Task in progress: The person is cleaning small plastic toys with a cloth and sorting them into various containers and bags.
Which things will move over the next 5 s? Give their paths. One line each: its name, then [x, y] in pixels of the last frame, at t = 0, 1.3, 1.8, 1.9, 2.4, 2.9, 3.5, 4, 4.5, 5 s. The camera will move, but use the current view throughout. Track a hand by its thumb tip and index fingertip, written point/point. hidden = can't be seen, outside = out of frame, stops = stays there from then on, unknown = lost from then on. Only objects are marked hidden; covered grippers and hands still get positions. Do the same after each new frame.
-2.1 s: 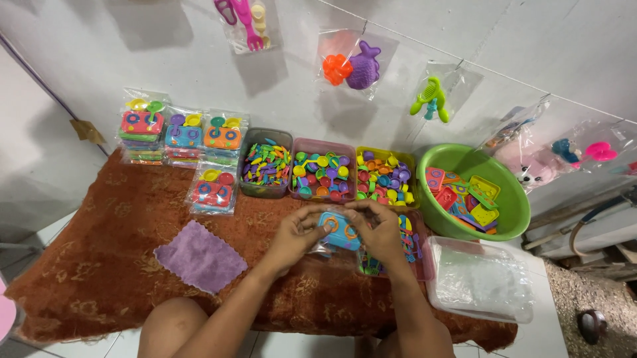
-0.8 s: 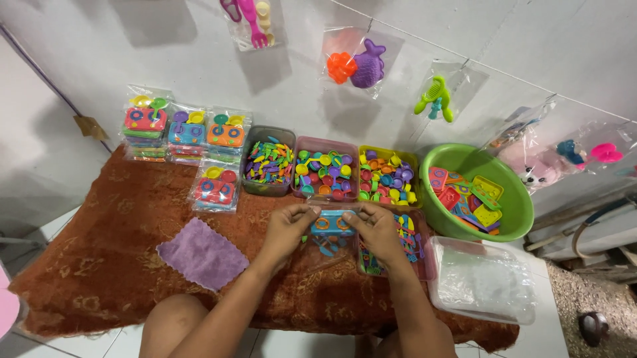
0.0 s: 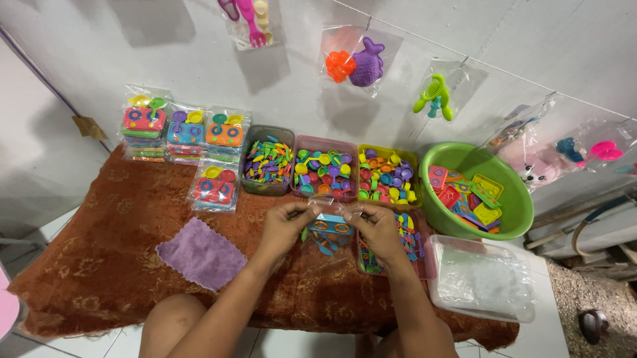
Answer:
blue toy stove: [331, 225] [340, 226] [354, 239] [355, 239] [346, 232] [337, 224] [339, 231] [338, 222] [333, 227] [333, 227]
clear plastic bag: [330, 236] [340, 221] [361, 223] [362, 222] [353, 210] [342, 199] [339, 199] [336, 193] stops
left hand: [318, 214]/[316, 209] [340, 238]/[330, 202] [338, 264]/[343, 254] [337, 266]/[338, 257] [350, 251]/[348, 233] [345, 234]/[341, 226] [340, 220]/[340, 217] [335, 217]/[335, 212] [327, 211]/[327, 215] [329, 213]/[327, 205]
right hand: [344, 212]/[341, 210] [351, 207]/[346, 209] [386, 204]/[379, 207] [390, 205]/[383, 206] [387, 197]/[372, 193] [354, 209]/[354, 208] [351, 209]/[352, 196] [355, 206]/[353, 206] [349, 212]/[350, 216] [345, 210]/[349, 214]

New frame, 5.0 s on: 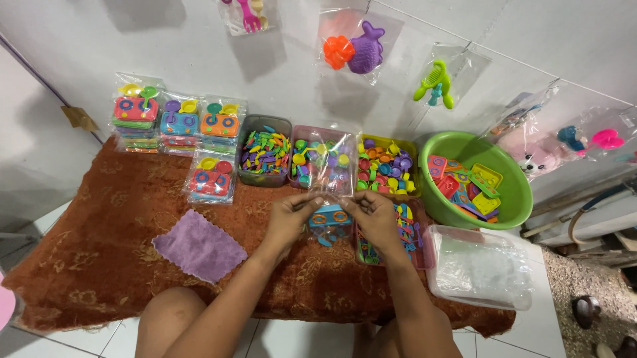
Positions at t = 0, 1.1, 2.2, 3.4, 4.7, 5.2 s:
blue toy stove: [329, 218] [330, 226] [319, 226] hidden [317, 264] [317, 265]
clear plastic bag: [330, 187] [337, 183] [309, 180] [282, 180] [326, 237] [325, 237]
pair of small yellow toy pieces: hidden hidden hidden [327, 215] [340, 204] [337, 205]
left hand: [325, 203]/[323, 195] [327, 214]/[323, 198] [311, 202]/[311, 184] [281, 184]/[290, 180] [335, 236]/[345, 228] [337, 232]/[345, 216]
right hand: [342, 201]/[346, 204] [343, 198]/[347, 196] [309, 224]/[307, 205] [323, 219]/[325, 211] [351, 207]/[351, 200] [346, 210]/[346, 203]

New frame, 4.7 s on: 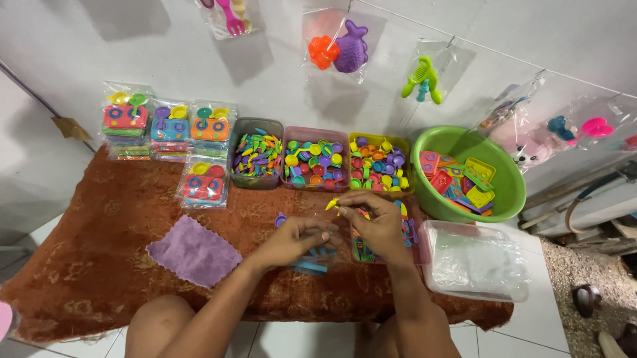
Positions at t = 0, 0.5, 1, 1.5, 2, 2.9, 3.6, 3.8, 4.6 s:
blue toy stove: [311, 266] [310, 267] [310, 266] [311, 265] [306, 253] [297, 253] [321, 249] [324, 250] [326, 246]
clear plastic bag: [318, 239] [317, 238] [317, 239] [317, 234] [310, 218] [308, 216] [345, 202] [347, 202] [339, 203]
pair of small yellow toy pieces: [332, 205] [329, 206] [326, 212] [321, 212] [303, 196] [314, 204] [344, 191] [346, 195] [334, 214]
left hand: [327, 237]/[337, 229] [329, 233]/[337, 217] [331, 241]/[339, 218] [325, 234]/[330, 215] [310, 211]/[311, 190] [297, 204]/[304, 182] [319, 246]/[325, 238] [321, 247]/[329, 237] [324, 241]/[328, 227]
right hand: [342, 207]/[341, 201] [336, 210]/[336, 204] [334, 215]/[333, 209] [333, 213]/[341, 179] [311, 241]/[304, 223] [314, 233]/[305, 217] [341, 210]/[335, 203] [355, 195]/[342, 191] [342, 201]/[341, 195]

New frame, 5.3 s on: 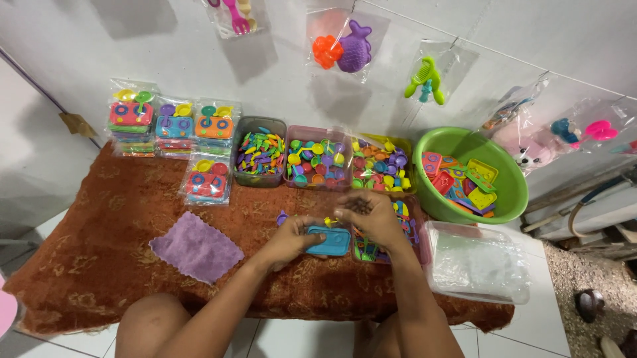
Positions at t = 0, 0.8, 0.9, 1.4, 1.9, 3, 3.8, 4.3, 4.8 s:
blue toy stove: [327, 241] [328, 239] [328, 237] [327, 235] [325, 231] [310, 238] [266, 228] [285, 239] [306, 248]
clear plastic bag: [341, 198] [339, 194] [344, 194] [335, 188] [335, 199] [313, 206] [276, 196] [297, 206] [313, 220]
pair of small yellow toy pieces: [329, 222] [330, 221] [333, 221] [330, 223] [328, 229] [311, 240] [295, 244] [285, 246] hidden
pair of small green toy pieces: hidden hidden hidden hidden hidden hidden [294, 225] [338, 182] [337, 196]
left hand: [326, 239]/[329, 224] [325, 238]/[330, 225] [324, 236]/[328, 224] [319, 227]/[330, 220] [317, 223]/[330, 213] [300, 202]/[307, 192] [273, 184]/[278, 178] [289, 194]/[295, 192] [319, 214]/[324, 208]
right hand: [339, 210]/[339, 200] [331, 219]/[335, 205] [332, 215]/[336, 202] [328, 214]/[334, 201] [345, 193]/[338, 195] [324, 218]/[322, 209] [296, 225]/[296, 219] [343, 194]/[346, 174] [343, 206]/[349, 191]

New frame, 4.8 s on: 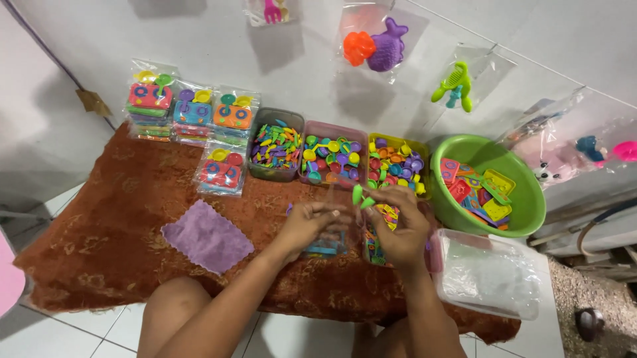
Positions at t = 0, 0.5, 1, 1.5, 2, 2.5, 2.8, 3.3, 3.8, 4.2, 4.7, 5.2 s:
blue toy stove: [321, 247] [329, 255] [328, 256] [327, 257] [326, 252] [332, 236] [337, 245] [343, 243] [345, 227] [339, 225] [339, 223] [340, 214]
clear plastic bag: [330, 220] [342, 227] [336, 231] [334, 232] [332, 228] [349, 212] [354, 209] [360, 197] [365, 184] [356, 177] [348, 189] [351, 165]
pair of small yellow toy pieces: hidden hidden hidden hidden hidden hidden hidden [341, 248] [348, 228] [340, 226] [342, 223] [341, 216]
pair of small green toy pieces: [361, 198] [362, 201] [352, 212] [345, 217] [334, 215] [355, 207] [370, 194] [361, 184] [361, 186] [338, 201] [335, 202] [343, 198]
left hand: [338, 214]/[342, 208] [344, 231]/[350, 221] [344, 231]/[348, 220] [348, 231]/[349, 224] [343, 227]/[343, 218] [341, 244]/[342, 232] [339, 248]/[344, 238] [346, 240]/[352, 228] [340, 230]/[356, 211] [329, 223]/[339, 212] [328, 218]/[333, 211] [335, 211]/[341, 198]
right hand: [366, 209]/[374, 194] [369, 209]/[371, 198] [364, 213]/[358, 204] [355, 217]/[356, 198] [339, 223]/[337, 213] [362, 200]/[359, 196] [382, 187]/[378, 185] [375, 186]/[368, 180] [386, 166]/[372, 170] [351, 185]/[348, 179] [345, 198]/[344, 196] [355, 193]/[352, 197]

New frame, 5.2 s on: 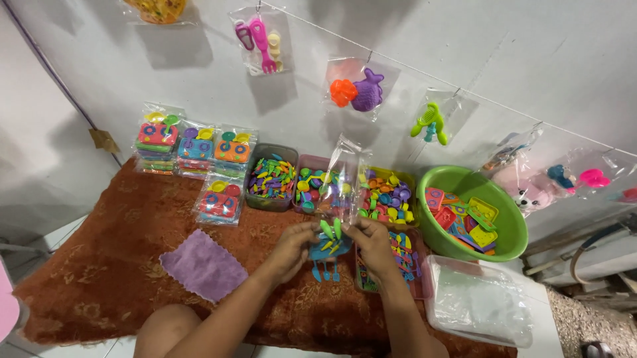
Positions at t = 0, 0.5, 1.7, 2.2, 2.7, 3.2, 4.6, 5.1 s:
clear plastic bag: [338, 199] [341, 199] [349, 201] [350, 209] [343, 206] [333, 211] [327, 209] [328, 206]
pair of small green toy pieces: [331, 230] [328, 227] [331, 233] [326, 237] [327, 238] [323, 243] stops
left hand: [323, 242]/[329, 230] [318, 234]/[324, 225] [321, 249]/[328, 228] [322, 243]/[332, 224] [320, 224]/[332, 224] [318, 226]/[326, 227] [316, 229]/[324, 229] [321, 227]/[327, 224]
right hand: [344, 225]/[341, 229] [343, 224]/[345, 216] [341, 232]/[345, 221] [331, 241]/[339, 230] [337, 231]/[339, 229] [337, 235]/[340, 229] [346, 223]/[343, 221] [347, 223]/[347, 222]

